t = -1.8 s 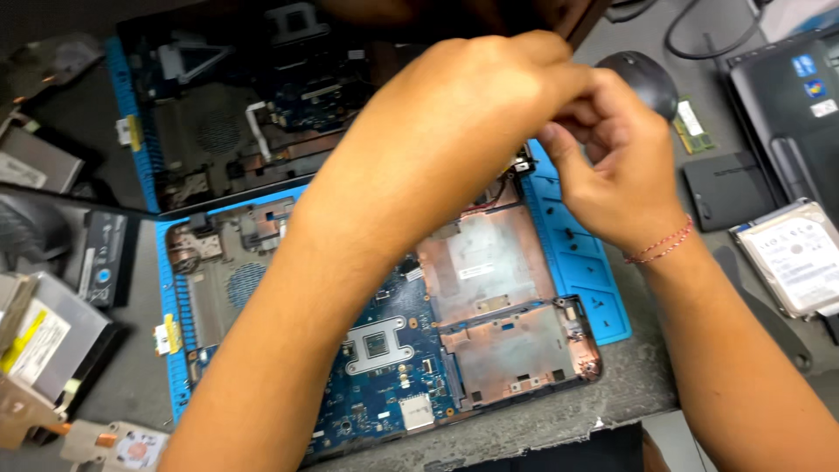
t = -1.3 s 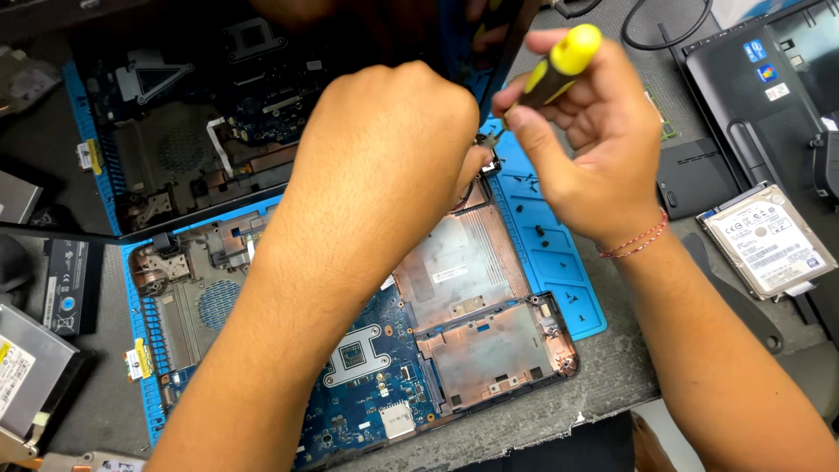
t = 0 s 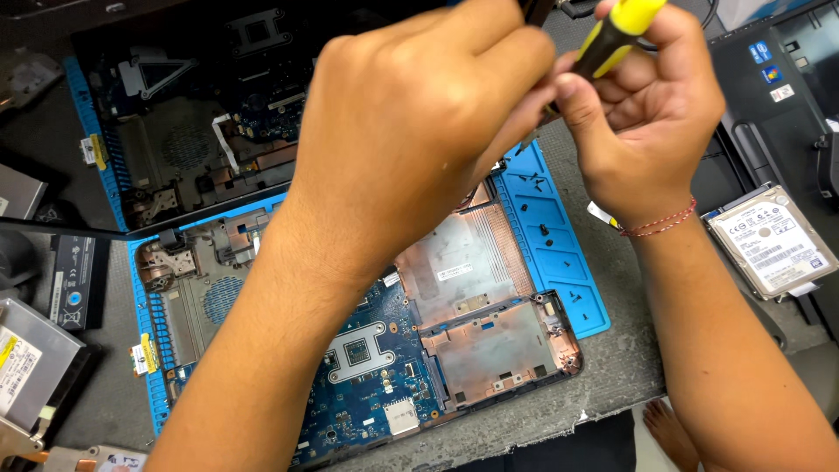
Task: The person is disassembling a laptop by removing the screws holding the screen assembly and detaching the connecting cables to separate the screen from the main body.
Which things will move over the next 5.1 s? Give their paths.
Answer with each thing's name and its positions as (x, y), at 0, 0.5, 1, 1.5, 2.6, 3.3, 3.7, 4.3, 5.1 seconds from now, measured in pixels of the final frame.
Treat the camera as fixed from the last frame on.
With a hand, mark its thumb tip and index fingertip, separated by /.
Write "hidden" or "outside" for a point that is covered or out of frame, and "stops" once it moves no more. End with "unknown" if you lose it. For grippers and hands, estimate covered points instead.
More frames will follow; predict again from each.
yellow and black screwdriver: (593, 59) (535, 93) (533, 100) hidden hidden hidden hidden (574, 85) (576, 101)
left hand: (541, 97)/(507, 85) outside/(415, 33) outside/(419, 51) (545, 124)/(553, 121) (517, 139)/(516, 127) (535, 125)/(556, 99) (556, 131)/(564, 91) (477, 161)/(484, 138) (484, 197)/(446, 167)
right hand: (566, 74)/(612, 26) (507, 109)/(557, 63) (498, 118)/(568, 74) (536, 131)/(555, 133) (511, 146)/(520, 123) (532, 120)/(549, 123) (546, 139)/(549, 134) (522, 126)/(533, 84) (514, 128)/(543, 100)

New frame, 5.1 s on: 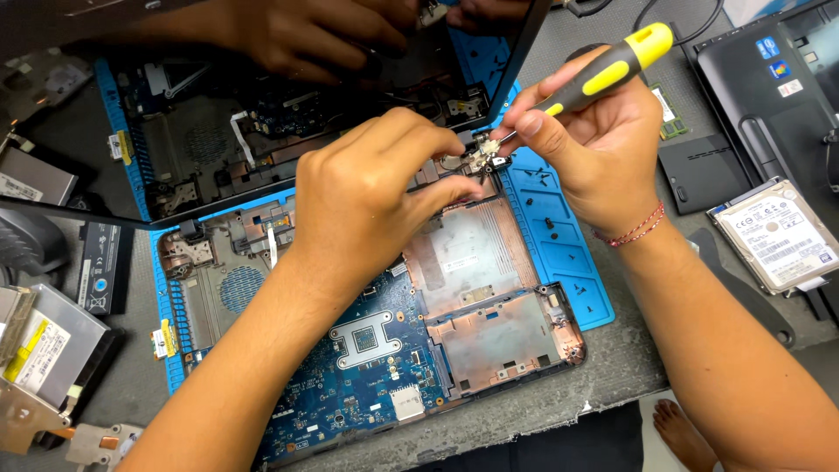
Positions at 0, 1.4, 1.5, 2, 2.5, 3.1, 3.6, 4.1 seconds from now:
yellow and black screwdriver: (577, 92) (512, 118) (512, 124) hidden hidden hidden hidden hidden
left hand: (488, 184)/(451, 155) (469, 145)/(487, 104) (476, 146)/(524, 75) (518, 117)/(516, 117) (507, 87)/(517, 83) (493, 95)/(507, 94) (503, 111)/(484, 121) (498, 96)/(512, 104)
right hand: (517, 118)/(546, 92) (470, 146)/(504, 111) (474, 145)/(509, 113) (509, 148)/(529, 147) (511, 138)/(514, 124) (497, 140)/(511, 132) (497, 157)/(513, 164) (496, 152)/(512, 135)

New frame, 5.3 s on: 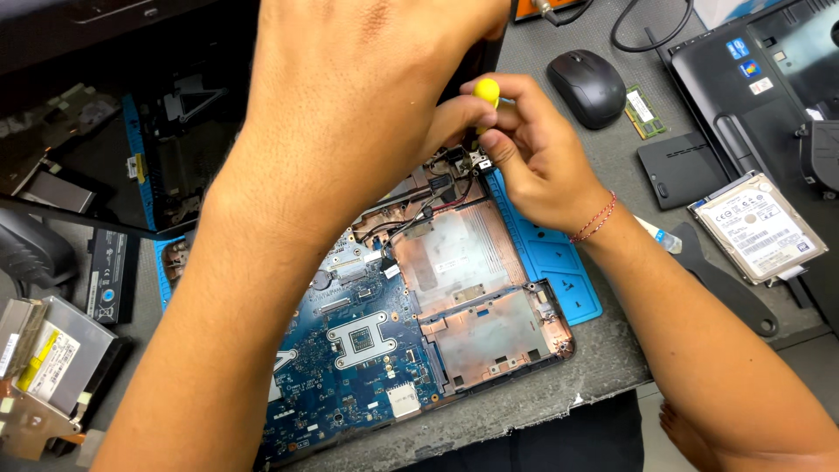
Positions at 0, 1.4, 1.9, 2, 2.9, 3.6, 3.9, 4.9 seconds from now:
yellow and black screwdriver: (485, 105) (485, 108) (488, 105) (510, 85) (510, 78) (502, 107) (499, 118) (580, 48)
left hand: (479, 93)/(476, 22) (511, 126)/(459, 87) (516, 144)/(467, 71) (516, 124)/(476, 61) (487, 94)/(478, 78) (481, 61)/(468, 85) (521, 142)/(473, 78) (458, 144)/(461, 100)
right hand: (483, 131)/(476, 91) (472, 145)/(473, 122) (485, 141)/(477, 115) (499, 123)/(498, 75) (489, 107)/(504, 66) (485, 125)/(473, 78) (478, 142)/(480, 126) (579, 49)/(585, 3)

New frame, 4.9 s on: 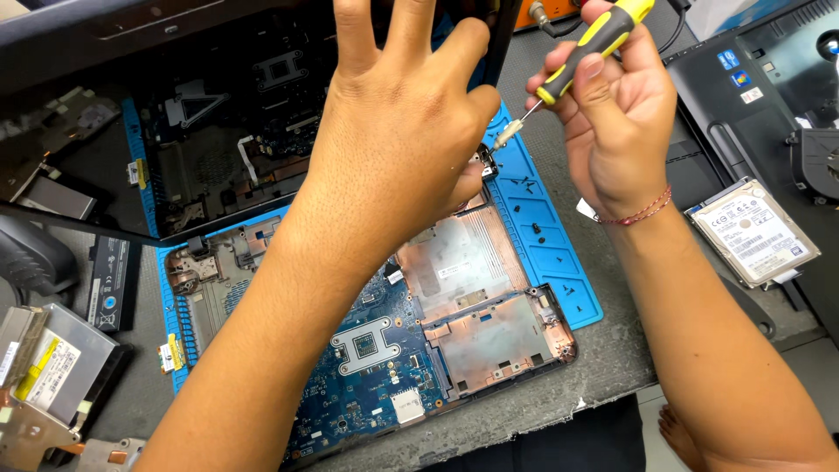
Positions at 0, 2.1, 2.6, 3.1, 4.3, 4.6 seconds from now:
yellow and black screwdriver: (579, 60) (565, 108) (551, 164) (601, 144) (535, 136) (554, 163)
black laptop screen assembly: (249, 110) hidden (255, 127) (279, 128) (288, 122) (271, 147)
right hand: (579, 62)/(583, 18) (519, 97)/(555, 101) (528, 88)/(525, 83) (600, 107)/(573, 62) (536, 130)/(539, 106) (481, 118)/(483, 106)

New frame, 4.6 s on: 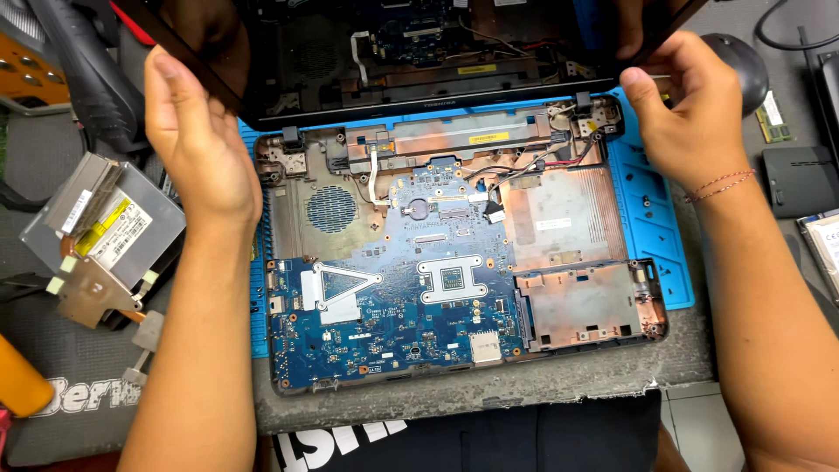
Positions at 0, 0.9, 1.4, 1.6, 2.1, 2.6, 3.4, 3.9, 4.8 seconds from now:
black laptop screen assembly: (419, 46) (431, 48) (421, 37) (419, 38) (429, 32) (426, 30) (420, 34) (422, 34) outside
left hand: (167, 66)/(192, 67) (189, 75)/(211, 100) (209, 93)/(221, 71) (206, 92)/(233, 82) (211, 89)/(236, 108) (208, 95)/(235, 128) (199, 94)/(232, 111) (199, 95)/(224, 65) (195, 93)/(232, 118)
right hand: (626, 74)/(635, 60) (625, 66)/(649, 51) (628, 69)/(649, 58) (626, 68)/(649, 62) (629, 69)/(649, 56) (637, 69)/(661, 68) (625, 72)/(648, 51) (630, 75)/(650, 42) (660, 61)/(697, 12)

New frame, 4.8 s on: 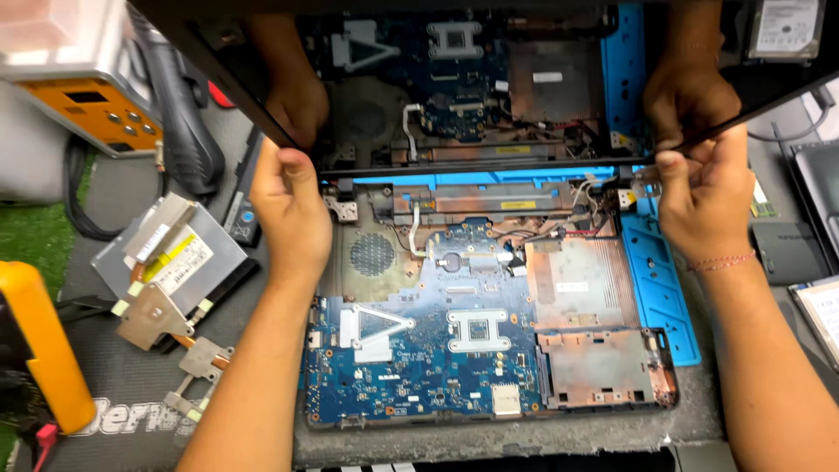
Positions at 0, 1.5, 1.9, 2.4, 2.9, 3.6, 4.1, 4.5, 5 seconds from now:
black laptop screen assembly: (478, 72) (503, 55) (509, 55) (514, 53) (512, 52) (479, 53) (479, 58) (484, 57) (463, 76)
white ribbon cable: (413, 232) (413, 232) (413, 232) (413, 232) (413, 232) (413, 232) (398, 218) (404, 216) (412, 213)
left hand: (288, 154)/(304, 170) (284, 146)/(276, 114) (292, 139)/(313, 91) (293, 132)/(312, 158) (294, 130)/(314, 157) (289, 131)/(321, 148) (291, 130)/(323, 148) (292, 133)/(324, 150) (286, 136)/(320, 152)
right hand: (671, 148)/(704, 112) (673, 143)/(699, 125) (670, 146)/(702, 105) (677, 141)/(680, 136) (774, 126)/(761, 139) (415, 233)/(417, 231) (405, 241)/(416, 237) (409, 231)/(414, 230) (425, 241)/(421, 236)

